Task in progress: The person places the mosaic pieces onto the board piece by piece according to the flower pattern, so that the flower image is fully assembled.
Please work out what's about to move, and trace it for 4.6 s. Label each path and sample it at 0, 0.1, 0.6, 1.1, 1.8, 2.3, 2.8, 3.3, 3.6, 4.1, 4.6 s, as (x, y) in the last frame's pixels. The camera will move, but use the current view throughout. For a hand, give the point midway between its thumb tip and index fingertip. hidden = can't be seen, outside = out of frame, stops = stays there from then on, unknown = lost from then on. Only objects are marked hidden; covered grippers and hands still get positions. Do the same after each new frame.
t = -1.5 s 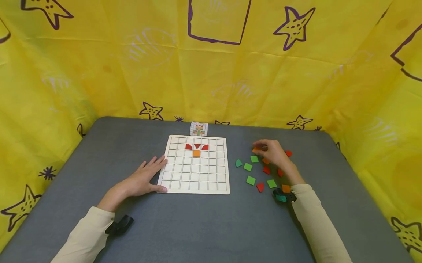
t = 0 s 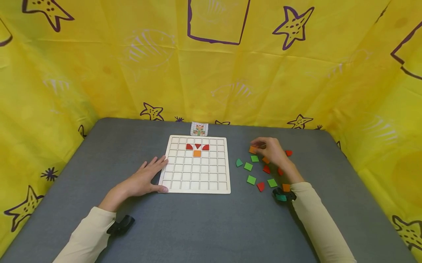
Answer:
orange square tile: (253, 150) (251, 149) (239, 148) (228, 150) (211, 152) (205, 154) stops
right hand: (251, 148) (249, 147) (237, 147) (225, 147) (207, 149) (201, 151) (200, 151) (201, 152) (204, 151) (224, 151) (250, 148)

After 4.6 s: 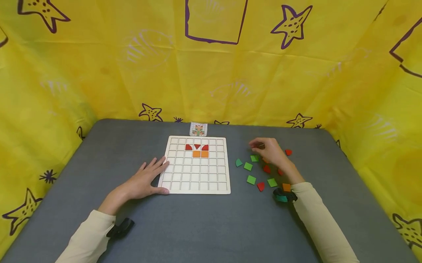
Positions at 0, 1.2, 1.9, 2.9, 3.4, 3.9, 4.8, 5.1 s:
orange square tile: hidden (278, 153) (277, 155) (269, 153) (258, 151) (248, 150) (224, 151) (216, 151)
right hand: (249, 148) (277, 153) (276, 154) (267, 151) (256, 150) (245, 147) (221, 148) (212, 148)

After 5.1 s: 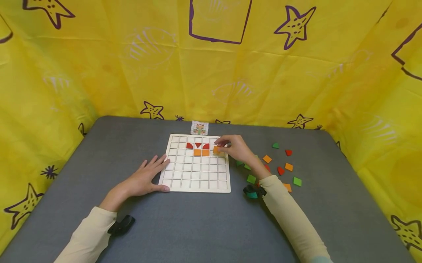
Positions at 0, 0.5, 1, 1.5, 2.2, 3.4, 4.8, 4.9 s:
orange square tile: (217, 150) (202, 150) (194, 150) (189, 149) stops
right hand: (213, 147) (200, 147) (190, 147) (185, 147) (184, 150) (191, 148) (252, 151) (257, 152)

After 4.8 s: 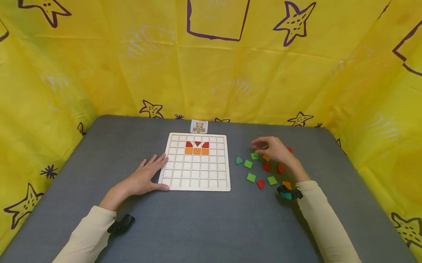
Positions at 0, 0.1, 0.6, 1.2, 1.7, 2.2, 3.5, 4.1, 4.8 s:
orange square tile: (266, 158) (266, 158) (268, 156) (271, 154) (268, 155) (255, 151) (217, 148) (202, 153) (196, 157)
right hand: (252, 149) (256, 151) (266, 156) (269, 154) (266, 152) (253, 147) (213, 145) (196, 151) (190, 156)

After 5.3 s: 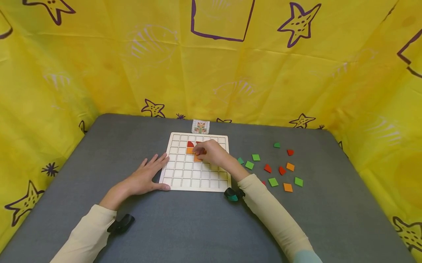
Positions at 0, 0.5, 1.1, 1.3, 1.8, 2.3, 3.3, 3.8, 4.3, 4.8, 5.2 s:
dark green quarter-circle tile: (241, 161) (241, 161) (241, 161) (241, 161) (241, 161) (240, 162) (237, 152) (227, 153) (219, 154) (209, 157) (205, 158)
right hand: (192, 157) (201, 153) (219, 154) (224, 155) (238, 162) (236, 163) (234, 153) (224, 154) (216, 154) (206, 156) (203, 157)

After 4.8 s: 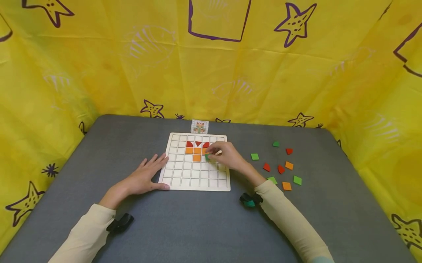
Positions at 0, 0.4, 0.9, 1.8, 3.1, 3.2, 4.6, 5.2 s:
dark green quarter-circle tile: (276, 144) (276, 144) (276, 144) (276, 144) (277, 142) (277, 142) (265, 141) (250, 142)
right hand: (204, 156) (202, 156) (201, 157) (225, 146) (275, 141) (275, 141) (262, 142) (248, 142)

